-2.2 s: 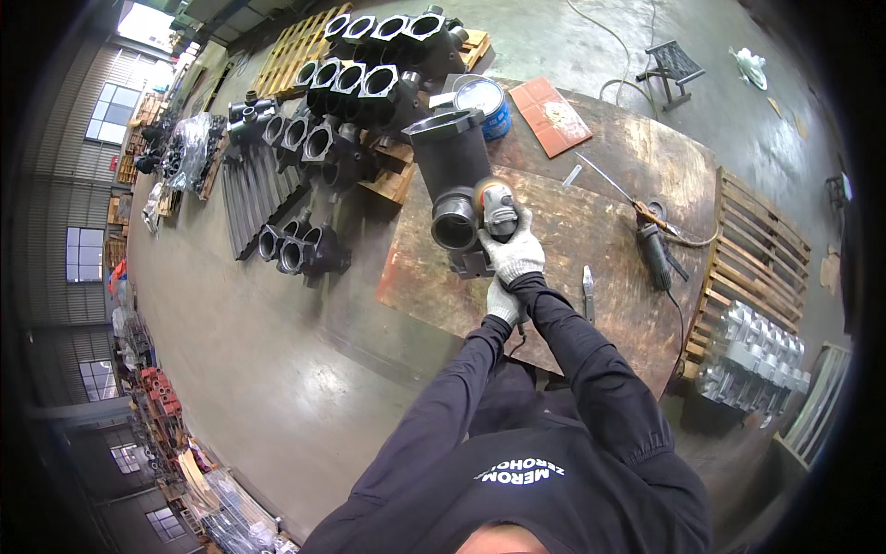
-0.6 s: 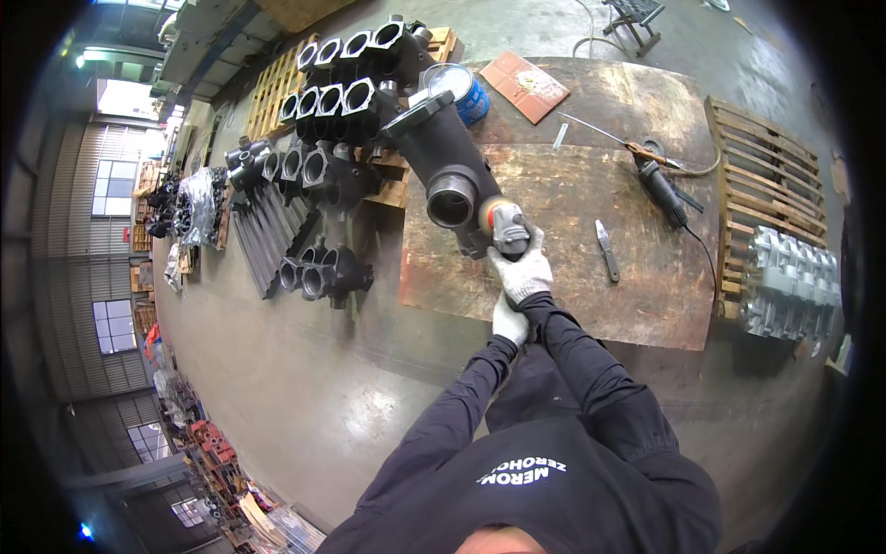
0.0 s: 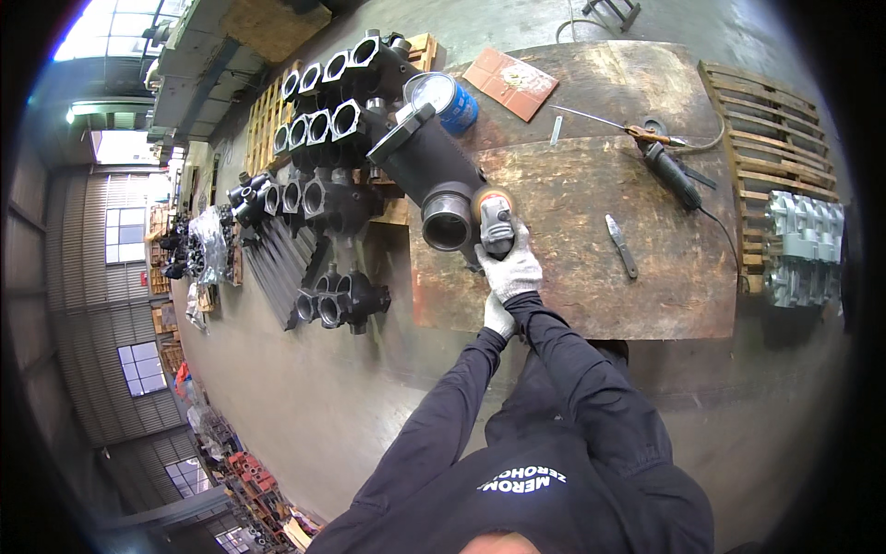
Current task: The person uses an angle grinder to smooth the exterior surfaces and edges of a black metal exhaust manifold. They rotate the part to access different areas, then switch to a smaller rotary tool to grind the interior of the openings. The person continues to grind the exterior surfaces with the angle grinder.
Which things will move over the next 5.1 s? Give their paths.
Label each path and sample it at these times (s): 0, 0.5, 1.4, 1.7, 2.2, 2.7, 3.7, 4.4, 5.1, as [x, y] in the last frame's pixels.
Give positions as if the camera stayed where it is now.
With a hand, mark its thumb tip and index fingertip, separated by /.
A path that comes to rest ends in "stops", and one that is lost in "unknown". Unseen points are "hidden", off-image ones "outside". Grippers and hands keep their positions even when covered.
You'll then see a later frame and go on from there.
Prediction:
angle grinder with red brush wheel: [497, 234] [503, 227] [595, 315] [589, 372] [601, 415] [651, 371] [690, 273] [686, 280] [544, 372]
black metal exhaust manifold: [433, 177] [433, 177] [433, 177] [433, 177] [437, 183] [447, 186] [468, 229] [445, 226] [407, 228]
left hand: [495, 284]/[511, 272] [506, 278]/[521, 265] [471, 312]/[460, 293] [365, 199]/[355, 187] [412, 150]/[404, 139] [410, 133]/[398, 132] [401, 213]/[391, 221] [368, 189]/[369, 203] [382, 267]/[376, 251]
right hand: [480, 249]/[518, 216] [479, 246]/[519, 213] [580, 305]/[623, 300] [598, 348]/[610, 349] [620, 398]/[618, 398] [658, 353]/[677, 367] [677, 282]/[704, 265] [673, 288]/[700, 271] [518, 372]/[571, 363]

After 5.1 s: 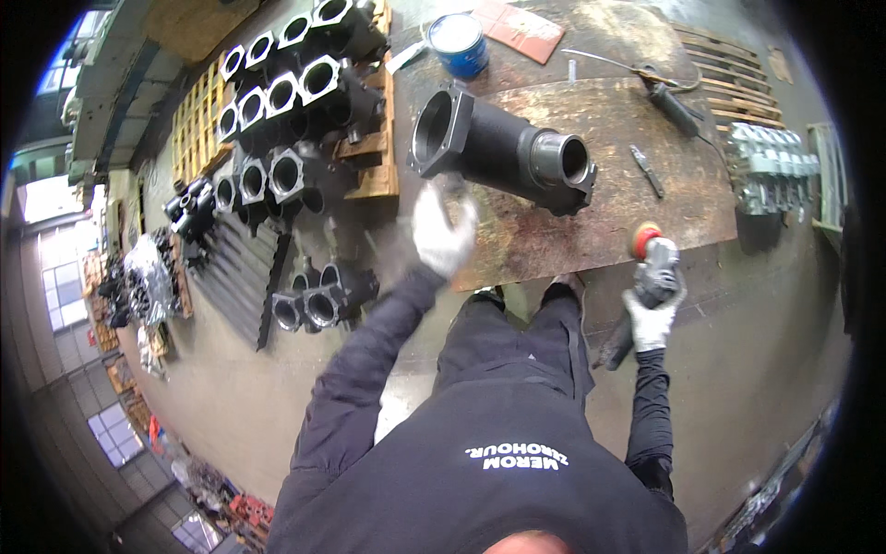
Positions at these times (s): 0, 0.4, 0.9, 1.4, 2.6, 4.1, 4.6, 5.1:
angle grinder with red brush wheel: [655, 283] [528, 245] [500, 207] [494, 194] [502, 187] [490, 185] [484, 209] [493, 207]
left hand: [479, 204]/[461, 187] [521, 308]/[509, 282] [486, 272]/[488, 246] [479, 257]/[476, 236] [483, 249]/[494, 238] [480, 254]/[487, 231] [465, 267]/[473, 244] [467, 264]/[475, 240]
right hand: [629, 292]/[675, 266] [500, 260]/[555, 234] [472, 215]/[528, 202] [465, 200]/[520, 200] [472, 192]/[526, 190] [460, 192]/[518, 188] [458, 210]/[508, 214] [459, 203]/[512, 208]

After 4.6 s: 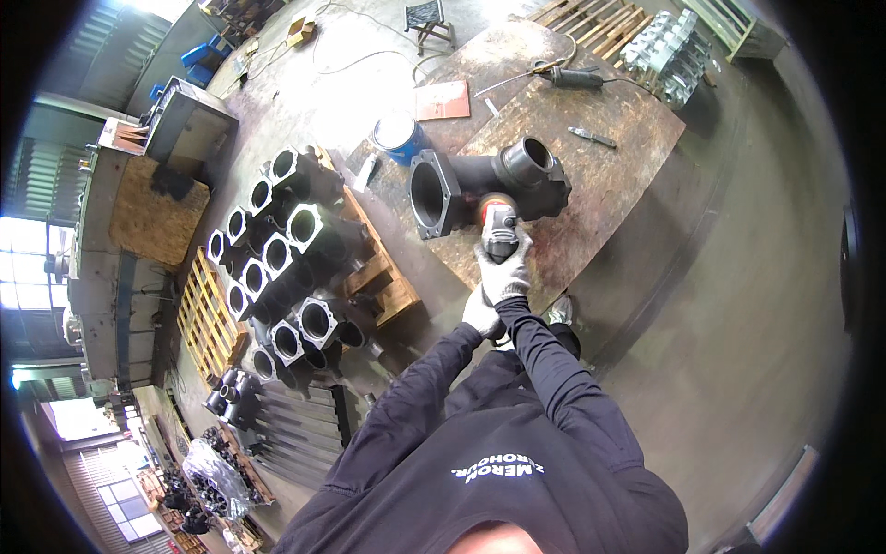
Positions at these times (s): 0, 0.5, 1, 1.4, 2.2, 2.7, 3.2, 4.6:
angle grinder with red brush wheel: [500, 240] [505, 232] [496, 239] [493, 236] [484, 173] [502, 142] [663, 175] [642, 143]
left hand: [514, 295]/[508, 277] [515, 291]/[508, 272] [512, 294]/[506, 275] [510, 287]/[507, 272] [517, 228]/[513, 222] [543, 201]/[529, 190] [532, 234]/[486, 219] [471, 217]/[416, 212]
right hand: [482, 250]/[519, 230] [479, 242]/[520, 221] [476, 249]/[514, 226] [477, 248]/[513, 221] [470, 192]/[503, 155] [497, 168]/[519, 121] [644, 187]/[676, 157] [634, 156]/[645, 131]

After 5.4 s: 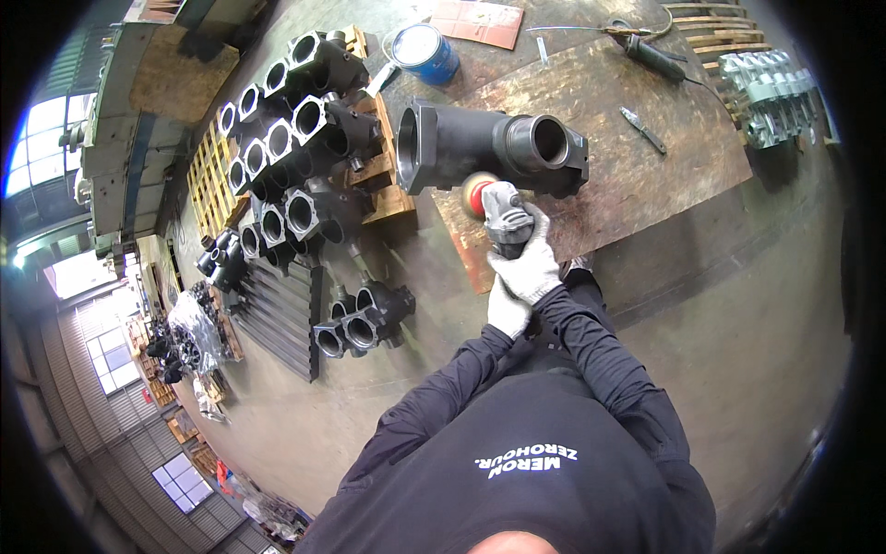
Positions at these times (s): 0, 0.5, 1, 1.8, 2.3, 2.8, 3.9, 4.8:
angle grinder with red brush wheel: [509, 230] [488, 217] [491, 215] [521, 203] [510, 71] [464, 89] [645, 94] [701, 220]
left hand: [529, 284]/[516, 257] [503, 269]/[500, 248] [507, 271]/[497, 250] [541, 267]/[519, 239] [581, 138]/[558, 120] [530, 104]/[527, 96] [414, 110]/[387, 125] [400, 147]/[393, 171]
right hand: [495, 253]/[532, 206] [469, 237]/[512, 200] [471, 236]/[514, 199] [496, 231]/[546, 180] [510, 102]/[525, 43] [458, 111]/[469, 62] [637, 110]/[649, 74] [692, 230]/[709, 204]

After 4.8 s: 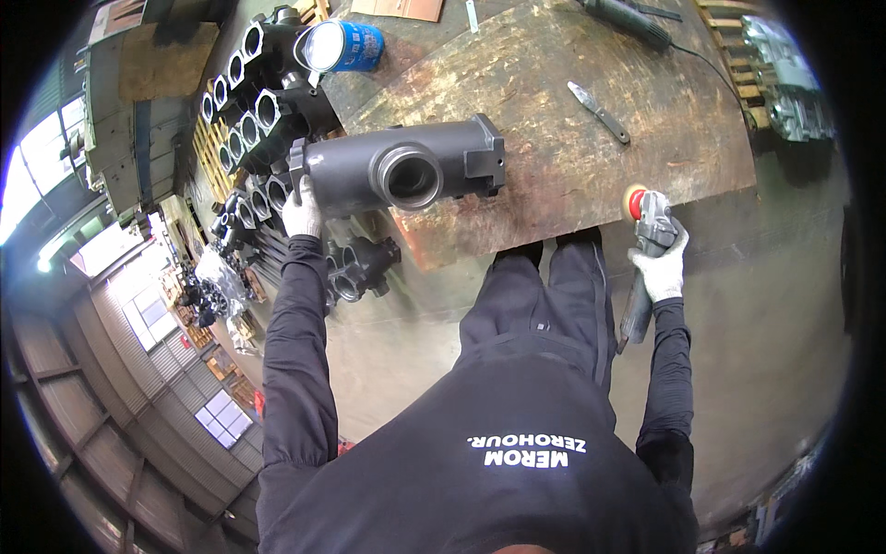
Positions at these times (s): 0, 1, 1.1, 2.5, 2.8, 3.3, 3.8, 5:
angle grinder with red brush wheel: [652, 240] [568, 219] [565, 219] [528, 189] [526, 187] [523, 179] [527, 183] [522, 189]
black metal exhaust manifold: [395, 168] [426, 200] stops
left hand: [304, 179]/[311, 192] [470, 299]/[448, 259] [489, 303]/[473, 265] [535, 264]/[530, 249] [535, 262]/[529, 247] [535, 256]/[529, 241] [534, 256]/[530, 242] [526, 262]/[518, 245]
right hand: [634, 251]/[671, 220] [543, 230]/[598, 206] [539, 230]/[595, 206] [502, 190]/[560, 177] [499, 188]/[558, 173] [503, 185]/[564, 169] [505, 184]/[566, 168] [498, 193]/[559, 177]

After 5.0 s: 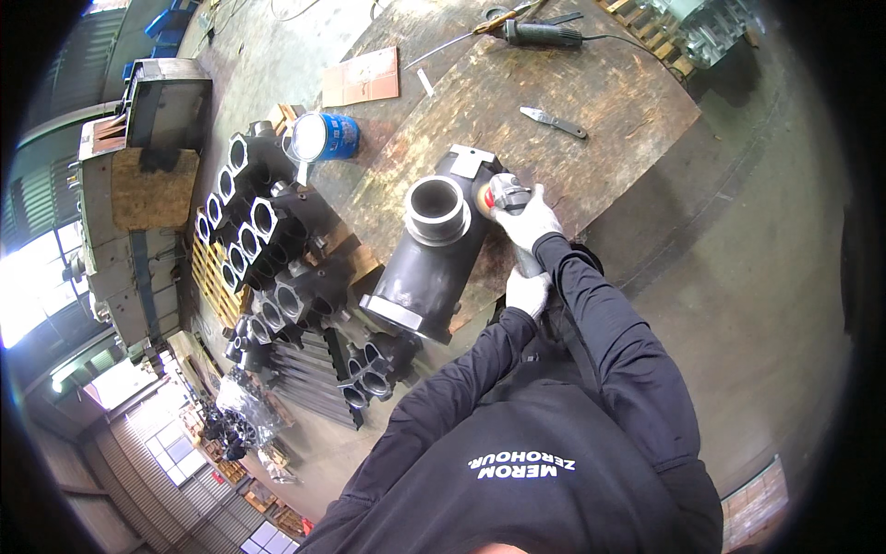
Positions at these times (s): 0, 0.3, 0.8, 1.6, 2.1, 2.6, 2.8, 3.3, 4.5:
angle grinder with red brush wheel: [515, 206] [520, 211] [513, 206] [521, 221] [520, 210] [530, 212] [535, 208] [534, 210] [669, 215]
left hand: [543, 272]/[530, 264] [542, 278]/[528, 268] [541, 273]/[529, 264] [546, 288]/[532, 276] [545, 276]/[527, 269] [554, 273]/[537, 268] [551, 272]/[535, 264] [560, 275]/[545, 268] [374, 320]/[405, 306]
right hand: [495, 213]/[542, 185] [497, 216]/[543, 189] [498, 210]/[544, 186] [504, 224]/[549, 199] [506, 211]/[550, 196] [513, 209]/[554, 197] [518, 205]/[558, 194] [518, 213]/[557, 197] [664, 184]/[664, 191]

